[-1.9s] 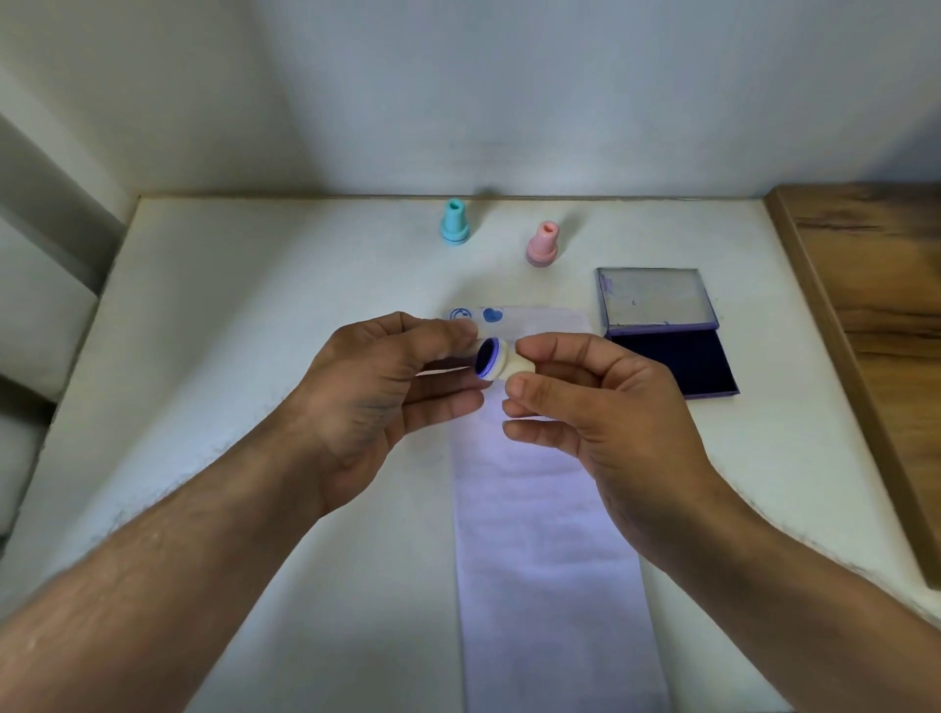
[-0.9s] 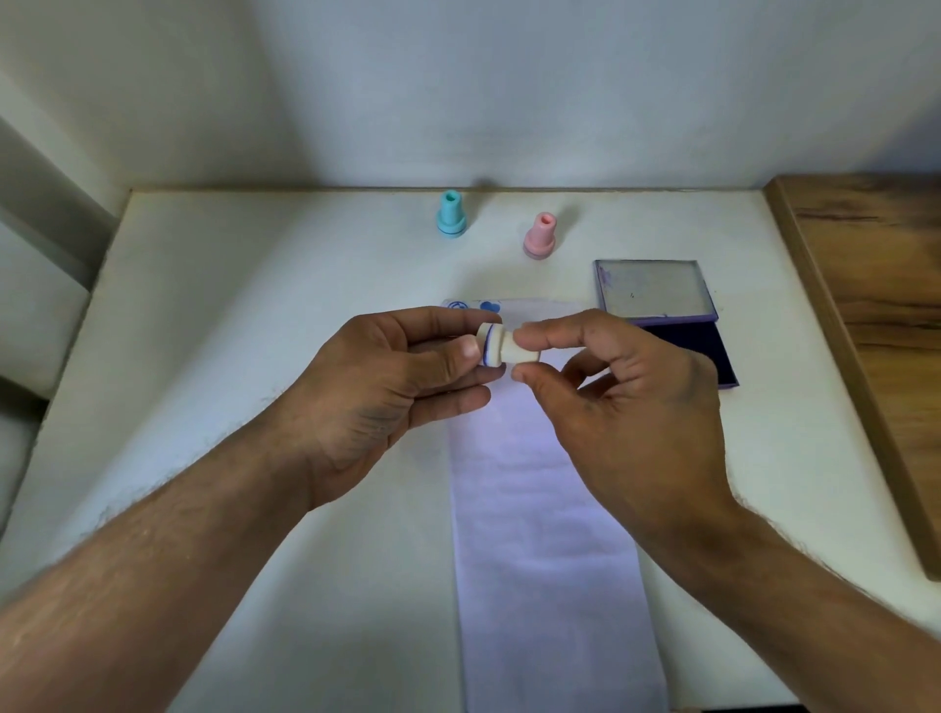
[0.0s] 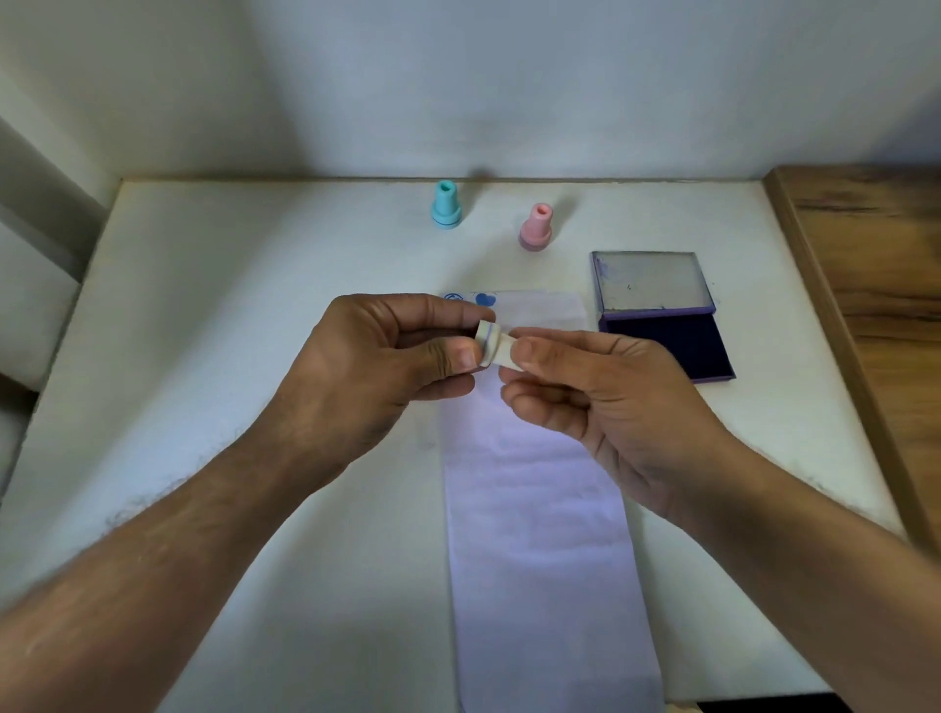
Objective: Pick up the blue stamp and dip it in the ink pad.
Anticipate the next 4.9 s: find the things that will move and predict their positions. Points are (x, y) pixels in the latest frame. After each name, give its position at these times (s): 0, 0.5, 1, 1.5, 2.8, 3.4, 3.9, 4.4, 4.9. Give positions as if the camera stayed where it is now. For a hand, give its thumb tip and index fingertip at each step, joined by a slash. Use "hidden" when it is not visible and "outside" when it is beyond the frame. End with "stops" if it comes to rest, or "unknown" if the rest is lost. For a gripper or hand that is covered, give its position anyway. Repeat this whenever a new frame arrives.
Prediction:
white stamp: (503, 348) (509, 329) (525, 257) (491, 236) (495, 227) stops
blue stamp: (445, 203) (445, 203) (445, 203) (445, 203) (472, 284) (578, 355) (570, 344) (581, 326) (657, 321)
blue stamp cap: hidden hidden hidden hidden (448, 285) (552, 350) (522, 341) (511, 321) (494, 318)
white stamp cap: (482, 343) (489, 319) (514, 262) hidden hidden hidden hidden hidden hidden
left hand: (473, 349)/(492, 322) (478, 332)/(486, 294) (431, 333)/(448, 292) (423, 321)/(432, 278) (485, 332)/(454, 243) (560, 387)/(552, 327) (535, 370)/(523, 328) (525, 352)/(513, 306) (507, 345)/(498, 306)
right hand: (519, 349)/(503, 341) (527, 325)/(513, 333) (539, 237)/(542, 210) (499, 205)/(497, 171) (486, 247)/(493, 246) (592, 340)/(579, 352) (578, 366)/(570, 325) (593, 361)/(577, 306) (658, 311)/(663, 277)

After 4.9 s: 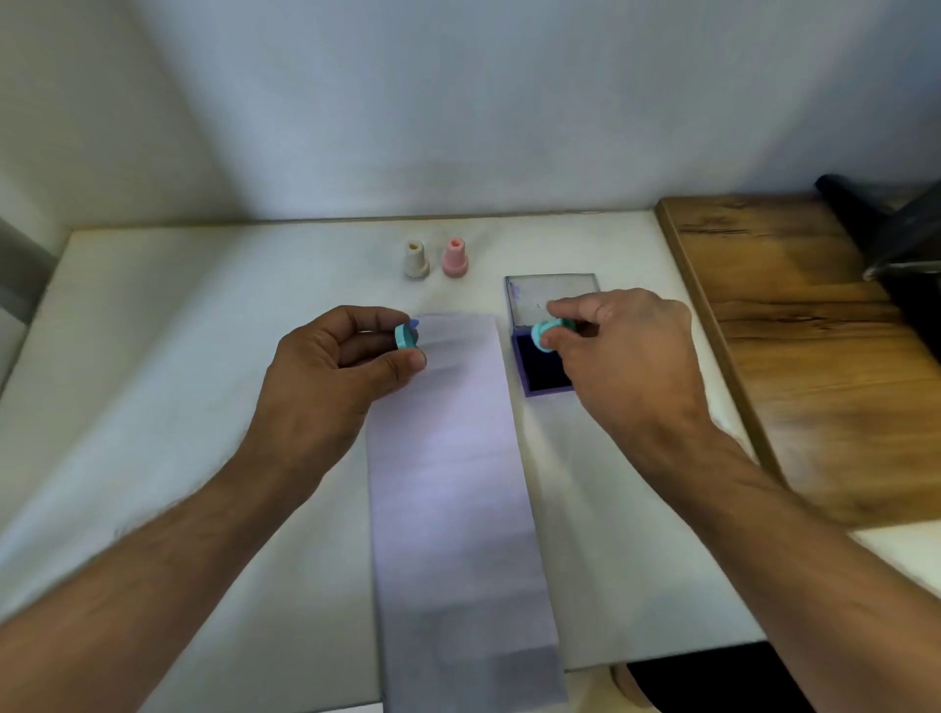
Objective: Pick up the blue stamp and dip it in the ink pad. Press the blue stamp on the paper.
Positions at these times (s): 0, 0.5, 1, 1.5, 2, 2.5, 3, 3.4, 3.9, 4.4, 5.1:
blue stamp: (550, 332) (555, 349) (553, 349) (551, 353) (555, 349) (501, 290) (477, 309) (451, 297) (436, 310) stops
blue stamp cap: (404, 337) (401, 339) (401, 347) (400, 360) stops
left hand: (417, 360)/(409, 326) (415, 360)/(408, 329) (415, 365)/(408, 338) (417, 377)/(406, 348) stops
right hand: (547, 324)/(553, 295) (550, 333)/(552, 324) (560, 338)/(574, 350) (569, 342)/(573, 356) (545, 346)/(556, 327) (505, 305)/(481, 295) (493, 306)/(485, 289) (450, 284)/(462, 262) (428, 296)/(445, 270) (423, 307)/(442, 296) (451, 307)/(450, 305)

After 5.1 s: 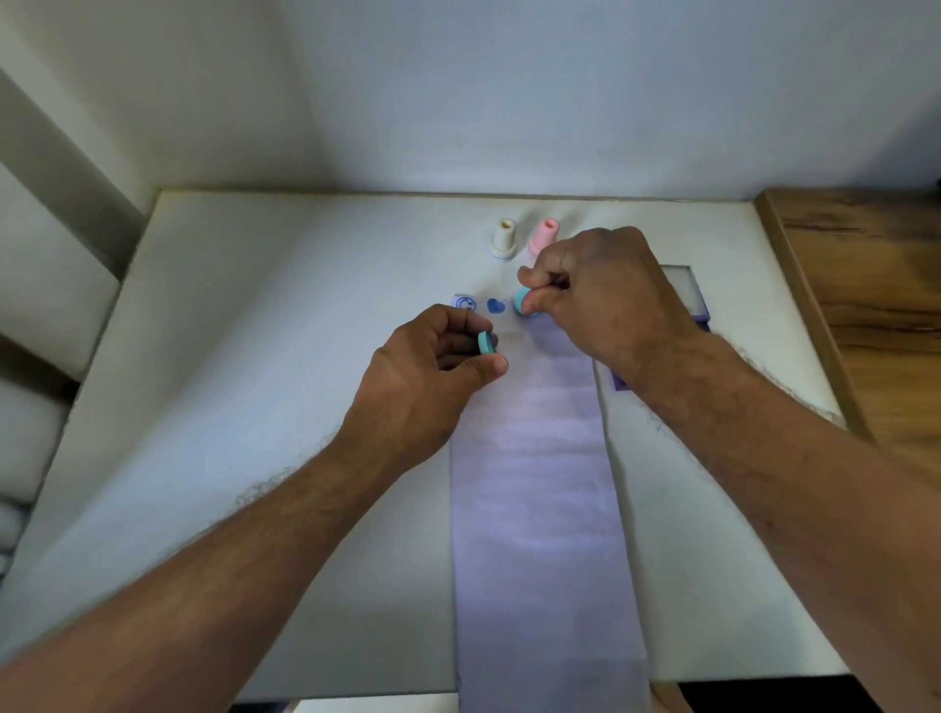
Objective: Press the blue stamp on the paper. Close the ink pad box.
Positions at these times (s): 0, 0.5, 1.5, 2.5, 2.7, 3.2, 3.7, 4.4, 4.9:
blue stamp: (523, 300) (525, 301) (511, 304) (512, 314) (513, 321) (509, 323) (486, 299) (458, 252) (460, 251)
blue stamp cap: (487, 343) (485, 343) (484, 305) (488, 312) (496, 318) (493, 319) (473, 306) hidden hidden
left hand: (505, 358)/(492, 331) (505, 356)/(492, 330) (503, 331)/(483, 289) (497, 336)/(490, 296) (504, 350)/(503, 301) (505, 353)/(505, 299) (444, 272)/(416, 220) (423, 302)/(410, 241) (477, 315)/(482, 260)
right hand: (542, 293)/(540, 291) (530, 309)/(524, 286) (531, 306)/(519, 295) (520, 325)/(520, 296) (531, 322)/(522, 311) (525, 323)/(511, 318) (497, 286)/(508, 258) (466, 251)/(465, 218) (579, 311)/(598, 266)

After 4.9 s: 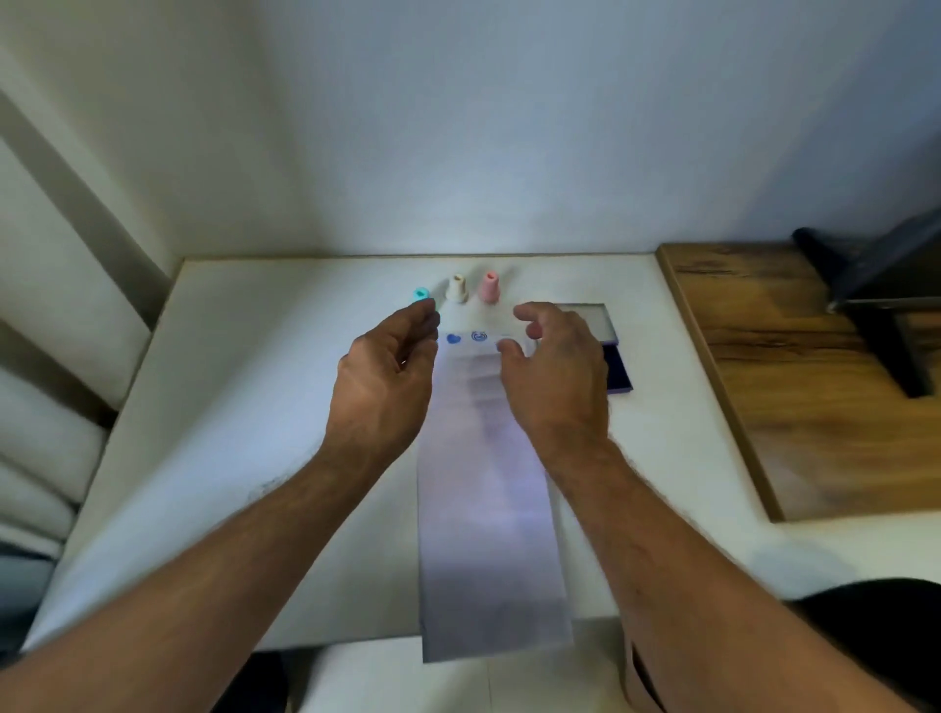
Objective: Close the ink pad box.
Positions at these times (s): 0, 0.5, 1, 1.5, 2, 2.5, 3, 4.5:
purple ink pad box: (604, 344) (604, 344) (577, 347) (577, 343) (578, 347) (584, 342) (580, 340) (597, 365)
left hand: (428, 340)/(432, 301) (556, 297)/(557, 288) (554, 333)/(552, 293) (542, 324)/(553, 296) (539, 299)/(543, 307) (547, 296)/(544, 299) (550, 292)/(536, 304) (581, 408)/(597, 312)
right hand: (506, 336)/(519, 303) (555, 396)/(629, 338) (546, 391)/(627, 329) (548, 386)/(618, 336) (547, 389)/(629, 328) (549, 394)/(620, 333) (553, 396)/(618, 331) (578, 395)/(619, 310)

